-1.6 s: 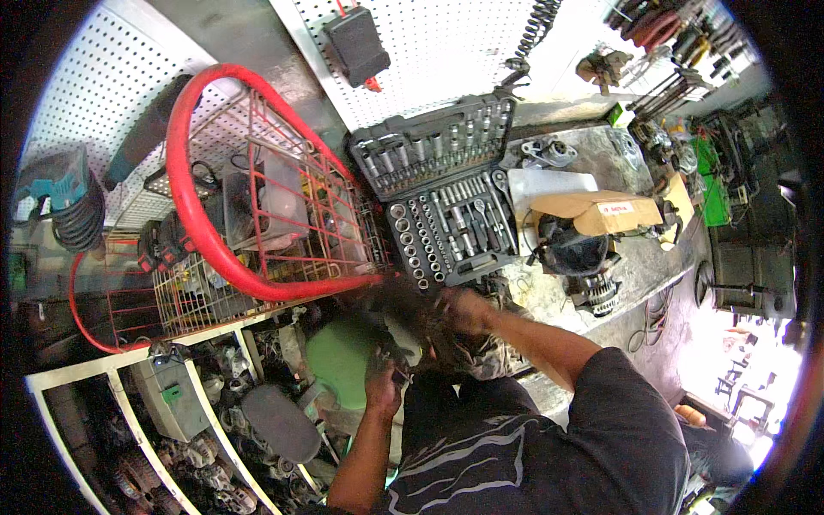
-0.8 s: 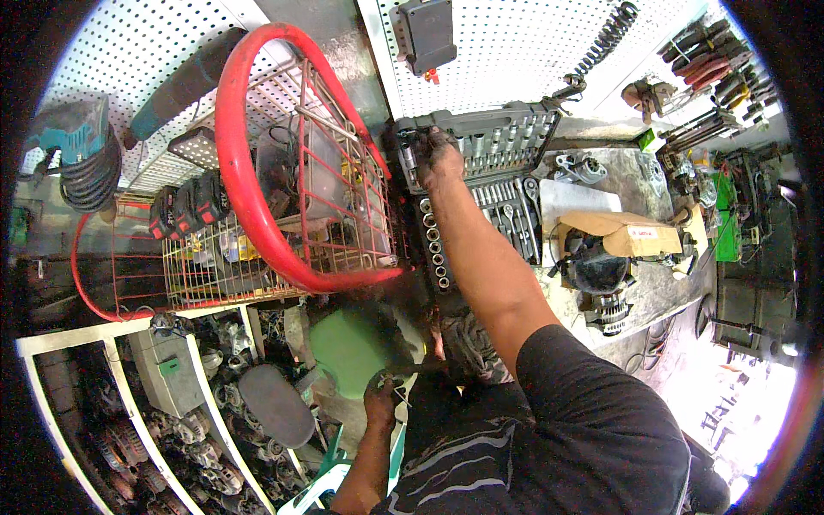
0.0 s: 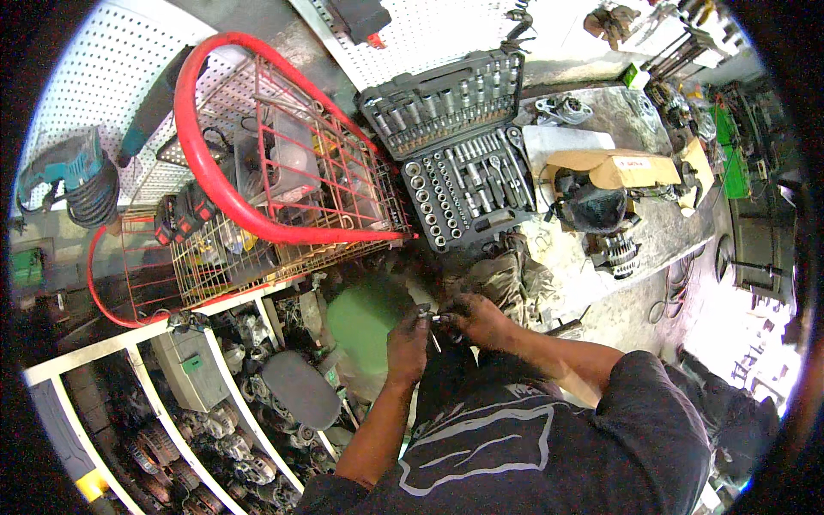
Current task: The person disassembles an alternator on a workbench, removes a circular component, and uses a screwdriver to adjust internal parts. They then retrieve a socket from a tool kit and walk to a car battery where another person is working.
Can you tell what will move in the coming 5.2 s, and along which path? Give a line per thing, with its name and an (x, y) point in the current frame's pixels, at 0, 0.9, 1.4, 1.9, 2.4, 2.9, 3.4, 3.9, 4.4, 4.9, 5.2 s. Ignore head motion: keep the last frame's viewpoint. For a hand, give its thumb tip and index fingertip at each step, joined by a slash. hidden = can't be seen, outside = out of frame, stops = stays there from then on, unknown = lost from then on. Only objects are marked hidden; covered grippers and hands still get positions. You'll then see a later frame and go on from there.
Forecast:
metal T-handle socket wrench: (429, 324) (415, 346) (394, 365) (393, 360) (441, 355) (535, 440) outside outside outside outside outside
chrome deep socket: (444, 318) (424, 330) (435, 335) (447, 341) (459, 348) (544, 443) outside hidden hidden hidden hidden
left hand: (425, 319)/(428, 311) (414, 342)/(411, 333) (394, 362)/(393, 358) (394, 359)/(391, 354) (440, 361)/(438, 348) (539, 445)/(535, 433) outside outside outside outside outside
right hand: (446, 317)/(443, 312) (457, 262)/(460, 254) (463, 223)/(476, 220) (458, 216)/(474, 212) (474, 353)/(471, 334) (548, 449)/(551, 436) outside/(573, 510) outside outside outside outside

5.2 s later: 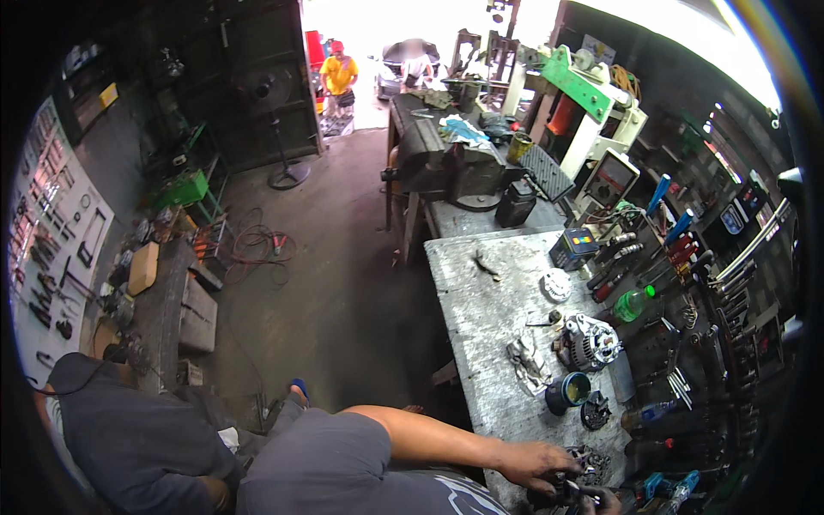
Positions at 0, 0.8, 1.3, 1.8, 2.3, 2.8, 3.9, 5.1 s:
metal T-handle socket wrench: (586, 496) (293, 251) (243, 245) hidden hidden hidden (345, 107) (356, 105)
left hand: (543, 489)/(574, 468) (288, 245)/(293, 246) (239, 232)/(243, 232) (294, 128)/(294, 135) (331, 98)/(331, 103) (338, 88)/(337, 92) (344, 105)/(344, 109) (355, 102)/(355, 107)
right hand: (578, 495)/(575, 489) (375, 298)/(381, 270) (316, 152)/(318, 143) (343, 109)/(347, 105) (365, 77)/(367, 76) (377, 71)/(376, 72) (359, 114)/(357, 117) (364, 126)/(364, 129)

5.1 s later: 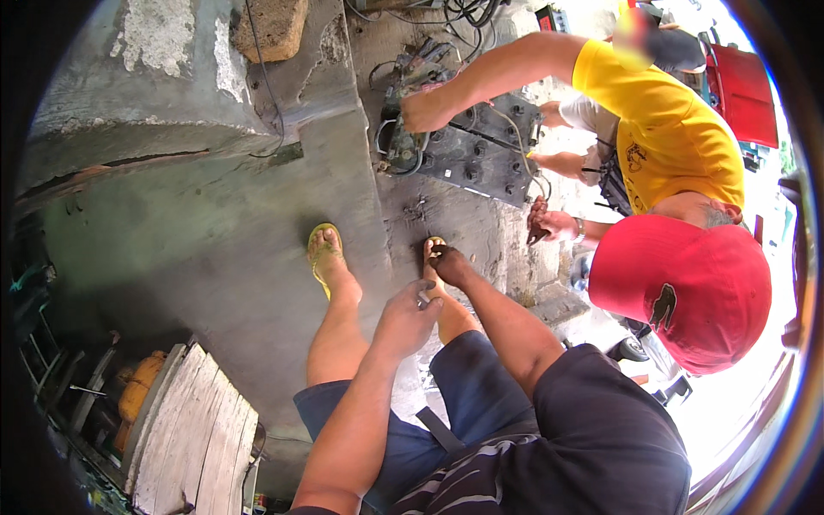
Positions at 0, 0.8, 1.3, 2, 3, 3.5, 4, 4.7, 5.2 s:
metal T-handle socket wrench: (422, 300) (427, 305) (430, 306) (444, 305) (439, 321) (426, 318) (418, 306) stops
left hand: (439, 300)/(429, 284) (443, 305)/(432, 288) (448, 310)/(438, 288) (461, 309)/(451, 290) (453, 319)/(442, 303) (436, 315)/(424, 297) (432, 304)/(420, 289) (428, 307)/(416, 293) (434, 305)/(425, 290)
right hand: (431, 258)/(431, 251) (431, 256)/(431, 252) (423, 251)/(423, 248) (416, 231)/(423, 218) (441, 153)/(443, 145) (405, 145)/(406, 141) (454, 129)/(454, 112) (438, 136)/(438, 127) (545, 140)/(558, 126)

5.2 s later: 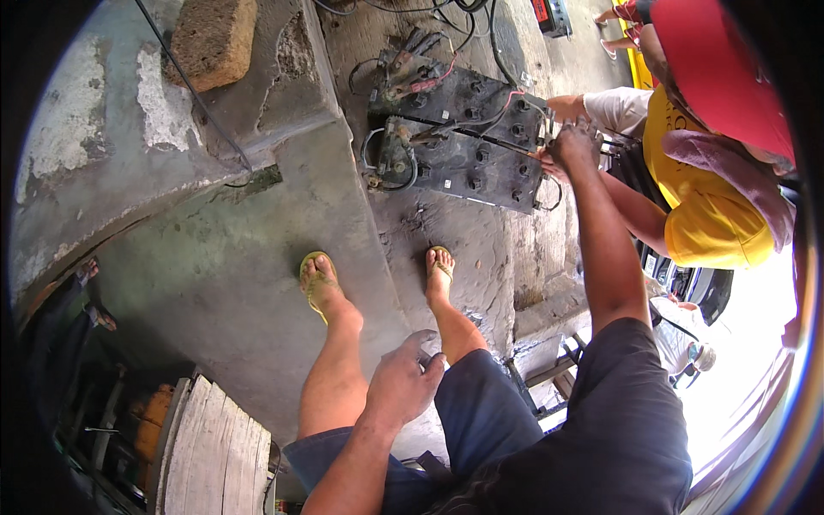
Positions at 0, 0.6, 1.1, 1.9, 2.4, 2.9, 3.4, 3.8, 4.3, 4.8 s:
metal T-handle socket wrench: (424, 362) (435, 359) (437, 358) (439, 362) (437, 363) (440, 361) (443, 360) (444, 359) (441, 360) (436, 353)
red jumper clamp with pale wire: hidden (513, 187) (486, 224) (500, 223) (489, 148) (523, 151) (539, 177) (497, 177) (425, 191) (423, 184)
left hand: (441, 357)/(430, 336) (451, 360)/(437, 338) (454, 359)/(441, 340) (454, 362)/(440, 342) (453, 367)/(439, 345) (455, 365)/(443, 344) (458, 361)/(446, 339) (459, 362)/(447, 341) (457, 362)/(444, 342) (452, 355)/(437, 335)
right hand: (556, 141)/(570, 124) (506, 191)/(508, 178) (490, 234)/(484, 222) (492, 236)/(488, 206) (488, 126)/(481, 132) (540, 144)/(522, 145) (546, 179)/(542, 172) (504, 182)/(500, 169) (420, 189)/(426, 188) (426, 193)/(429, 187)

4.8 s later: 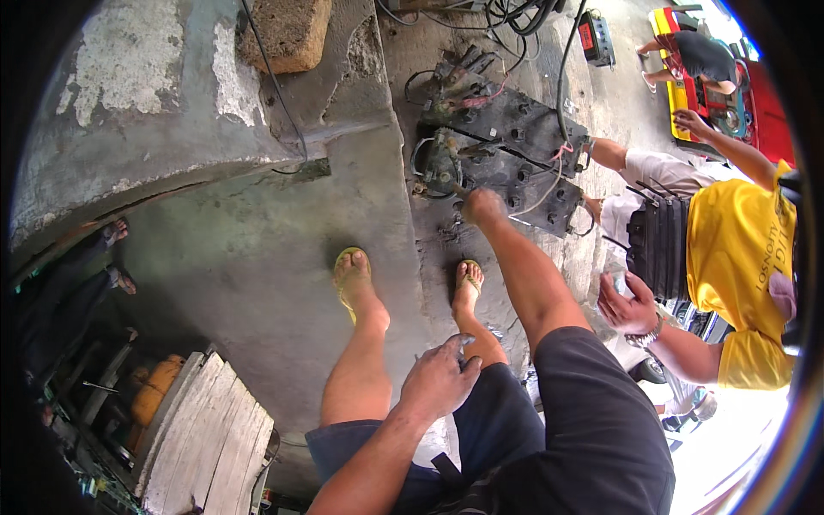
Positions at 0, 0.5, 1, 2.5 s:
red jumper clamp with pale wire: (465, 196) (453, 184) (460, 185) hidden
left hand: (477, 360)/(465, 339) (473, 358)/(461, 340) (485, 350)/(473, 333) (261, 473)/(255, 459)
right hand: (467, 205)/(470, 200) (454, 190)/(458, 191) (450, 205)/(456, 182) (507, 477)/(526, 446)

